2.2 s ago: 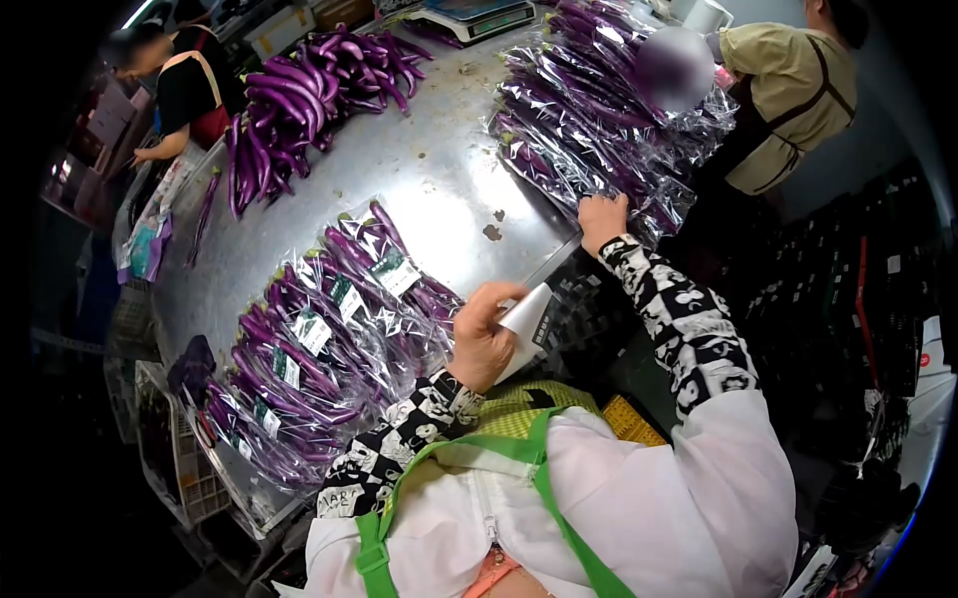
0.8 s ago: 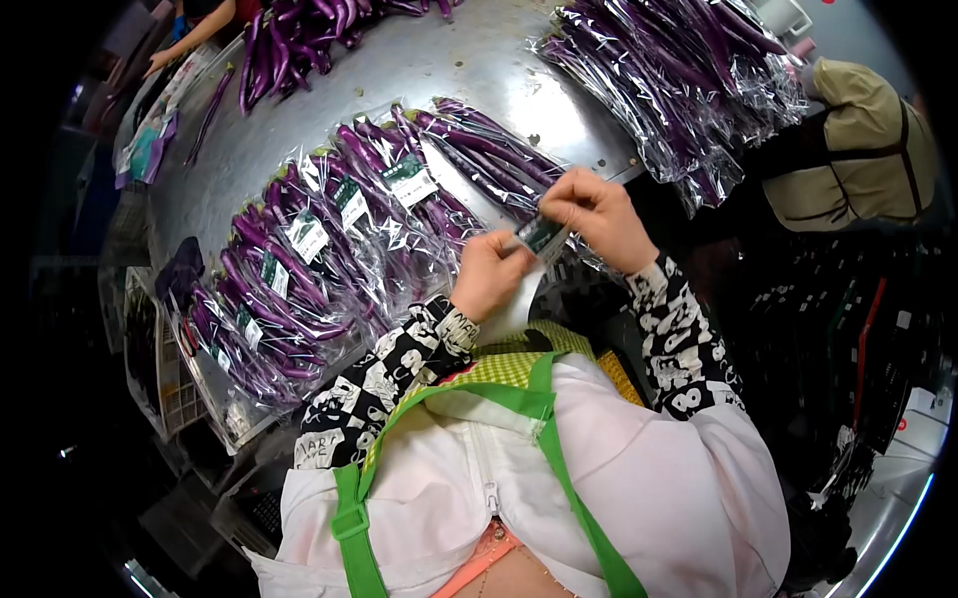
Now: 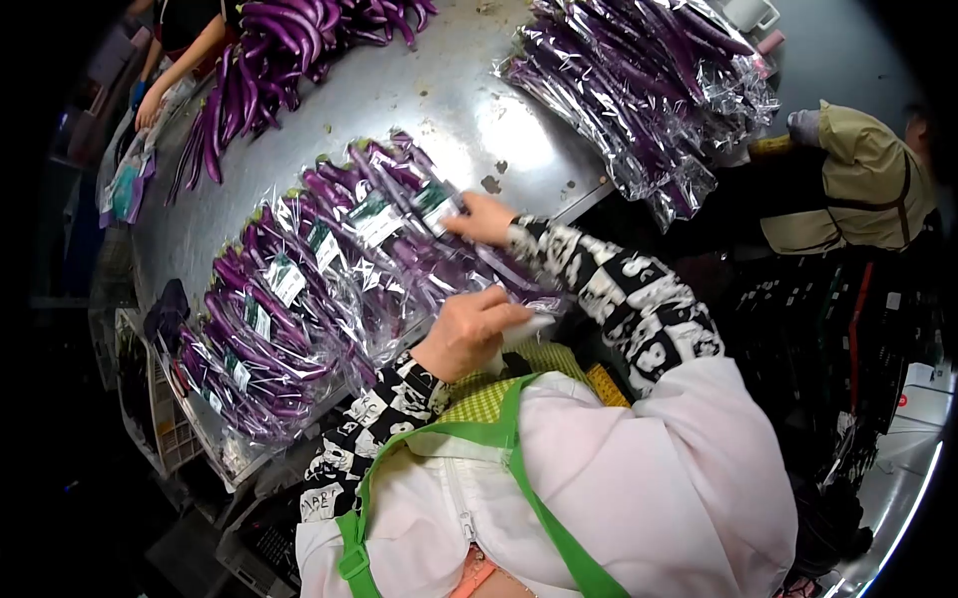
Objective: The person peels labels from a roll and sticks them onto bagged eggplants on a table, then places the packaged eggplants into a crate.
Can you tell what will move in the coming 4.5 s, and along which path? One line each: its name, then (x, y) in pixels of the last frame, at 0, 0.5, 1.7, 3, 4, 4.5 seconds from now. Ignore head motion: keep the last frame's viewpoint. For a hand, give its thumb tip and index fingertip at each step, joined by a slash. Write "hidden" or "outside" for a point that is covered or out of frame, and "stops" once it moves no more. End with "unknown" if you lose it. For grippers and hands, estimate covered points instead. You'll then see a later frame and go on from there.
white strip of labels: (527, 324) (494, 277) (501, 285) (510, 317) (497, 349) (488, 361)
clear bag of eggplants: hidden (589, 98) (504, 183) (519, 189) (525, 203) (525, 203)
clear bag of eggplants: hidden hidden hidden (599, 130) (592, 119) (602, 104)
green and white label: hidden hidden (510, 278) (519, 172) (509, 179) (509, 179)
left hand: (499, 320)/(523, 307) (495, 253)/(492, 246) (505, 257)/(500, 270) (489, 311)/(490, 306) (514, 345)/(505, 329) (504, 351)/(505, 332)
right hand: (447, 222)/(469, 204) (624, 120)/(627, 108) (543, 252)/(533, 209) (501, 156)/(513, 124) (605, 98)/(620, 98) (600, 75)/(615, 70)

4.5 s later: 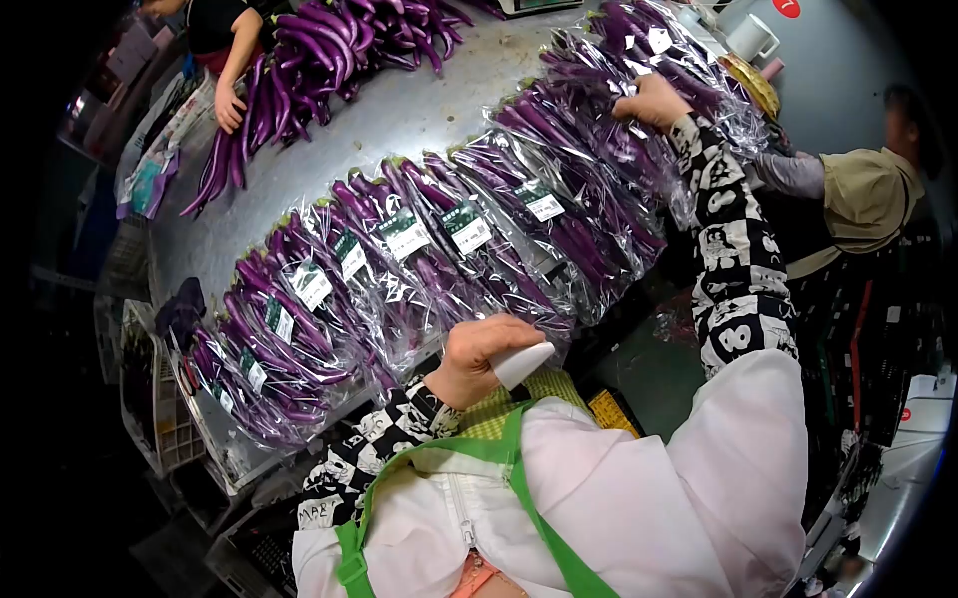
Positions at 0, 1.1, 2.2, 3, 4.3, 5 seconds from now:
white strip of labels: (521, 363) (495, 372) (512, 399) (491, 332) (492, 360) (488, 359)
clear bag of eggplants: (621, 135) (618, 142) (489, 227) (492, 245) stops
green and white label: hidden hidden hidden (503, 364) (480, 219) (450, 210)
left hand: (536, 355)/(539, 336) (513, 368)/(513, 355) (531, 396)/(531, 380) (487, 318)/(471, 319) (470, 354)/(463, 348) (484, 354)/(472, 349)
right hand: (620, 108)/(633, 103) (668, 148)/(680, 127) (501, 222)/(524, 221) (517, 337)/(515, 295) (492, 185)/(492, 185) (445, 184)/(451, 185)

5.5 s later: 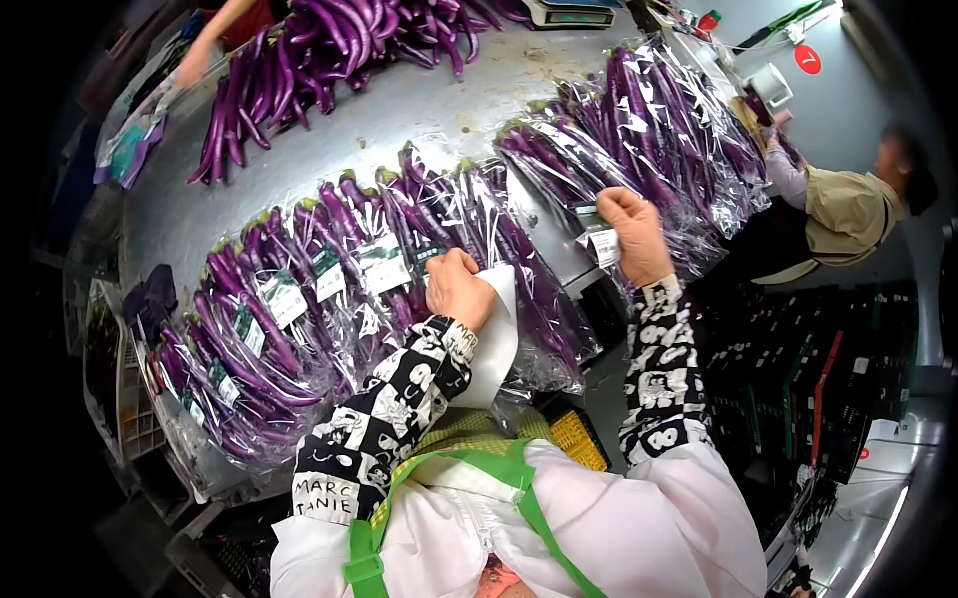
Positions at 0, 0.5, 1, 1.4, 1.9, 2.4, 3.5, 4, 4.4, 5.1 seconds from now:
white strip of labels: (491, 329) (450, 319) (402, 354) (397, 352) (401, 347) (467, 347) (473, 349) (467, 367) (441, 392) (441, 446)
clear bag of eggplants: (494, 262) (511, 278) (473, 302) (473, 303) (469, 300) (494, 245) (741, 136) (734, 159) stops
clear bag of eggplants: (584, 187) (584, 187) (584, 187) (584, 187) (584, 187) (584, 187) (584, 187) (596, 205) (547, 205) (562, 256)
green and white label: (599, 235) (671, 210) (603, 250) (633, 167) (601, 200) (614, 193) (614, 193) (614, 191) (555, 196) hidden
left hand: (496, 277)/(472, 274) (437, 260)/(425, 260) (381, 293)/(378, 308) (360, 291)/(376, 314) (363, 287)/(377, 309) (453, 276)/(435, 301) (480, 318)/(474, 319) (474, 341)/(470, 338) (452, 379)/(450, 371) (464, 444)/(457, 429)
right hand: (596, 198)/(591, 197) (659, 175)/(658, 176) (597, 222)/(596, 221) (626, 144)/(623, 145) (608, 175)/(606, 158) (511, 276)/(496, 244) (703, 133)/(710, 109) (614, 231)/(626, 197) (561, 244)/(574, 191) (526, 299)/(571, 248)

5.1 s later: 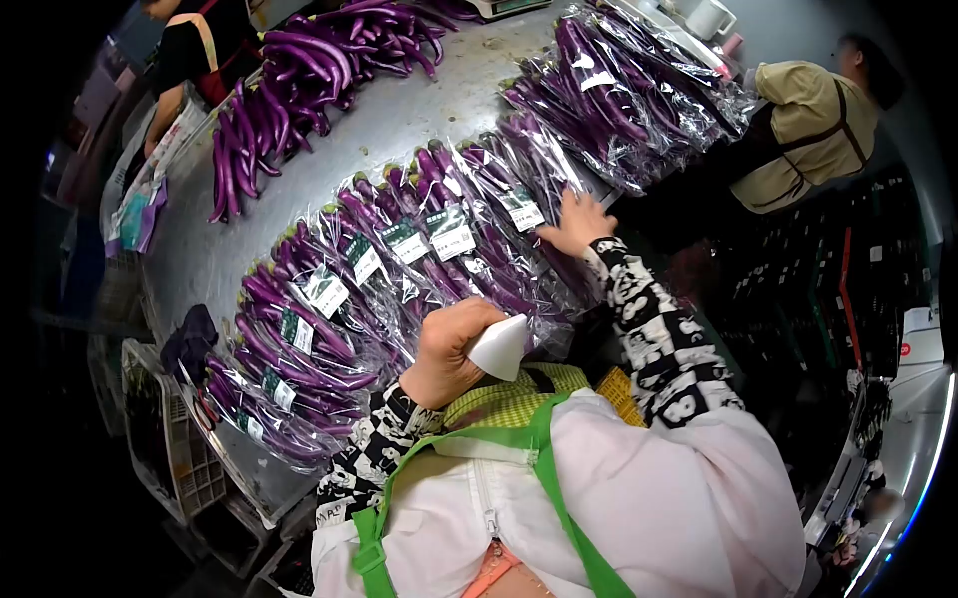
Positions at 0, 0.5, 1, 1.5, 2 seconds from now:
white strip of labels: (500, 347) (516, 279) (604, 295) (690, 255) (632, 235)
clear bag of eggplants: (561, 187) (608, 170) (608, 170) (608, 170) (593, 144)
left hand: (520, 341)/(511, 325) (531, 258)/(527, 251) (579, 267)/(582, 257) (666, 212)/(669, 207) (603, 231)/(604, 233)
right hand: (542, 237)/(568, 186) (552, 193)/(558, 160) (686, 370)/(683, 361) (739, 221)/(742, 216) (612, 182)/(617, 162)

